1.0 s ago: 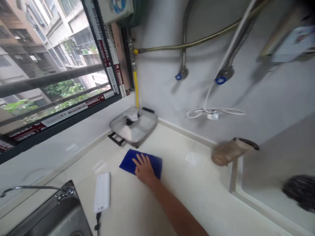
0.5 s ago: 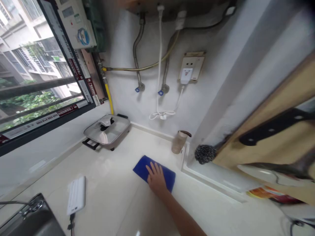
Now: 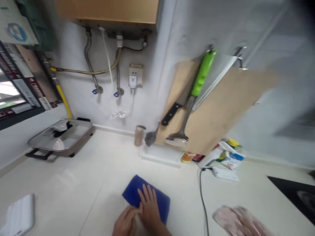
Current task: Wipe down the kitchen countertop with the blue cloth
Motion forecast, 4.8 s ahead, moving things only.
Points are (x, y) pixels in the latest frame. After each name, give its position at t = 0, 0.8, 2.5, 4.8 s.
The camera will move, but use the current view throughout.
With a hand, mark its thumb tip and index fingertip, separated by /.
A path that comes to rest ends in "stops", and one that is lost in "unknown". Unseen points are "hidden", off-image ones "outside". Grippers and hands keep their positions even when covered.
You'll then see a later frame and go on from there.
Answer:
blue cloth: (146, 198) (154, 196) (142, 190) (128, 169)
left hand: (134, 217)/(140, 213) (157, 197)/(158, 185) (76, 220)/(85, 213) (137, 174)/(141, 167)
right hand: (138, 205)/(138, 189) (165, 213)/(169, 196) (161, 212)/(163, 198) unknown

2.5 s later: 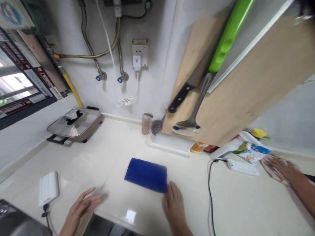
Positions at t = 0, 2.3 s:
blue cloth: (147, 175) (134, 155)
left hand: (87, 196)/(95, 190) (143, 161)/(147, 154)

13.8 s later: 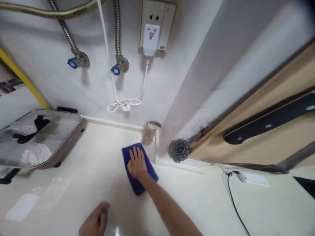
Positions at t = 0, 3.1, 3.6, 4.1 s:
blue cloth: (139, 168) hidden hidden outside

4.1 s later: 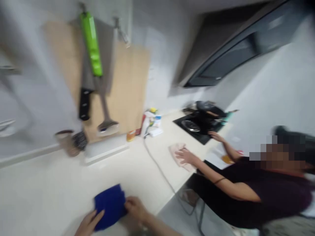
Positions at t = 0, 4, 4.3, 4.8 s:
blue cloth: (110, 206) (112, 175) (60, 206) outside
right hand: (121, 203)/(126, 211) (107, 180)/(108, 169) (52, 218)/(54, 201) outside

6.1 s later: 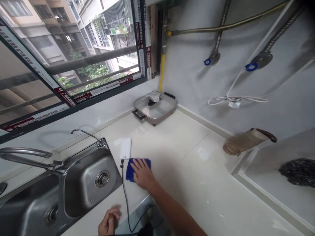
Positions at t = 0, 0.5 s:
blue cloth: (138, 170) (163, 156)
left hand: (113, 213)/(118, 214) (109, 222)/(115, 223)
right hand: (133, 174)/(131, 163) (160, 158)/(158, 149)

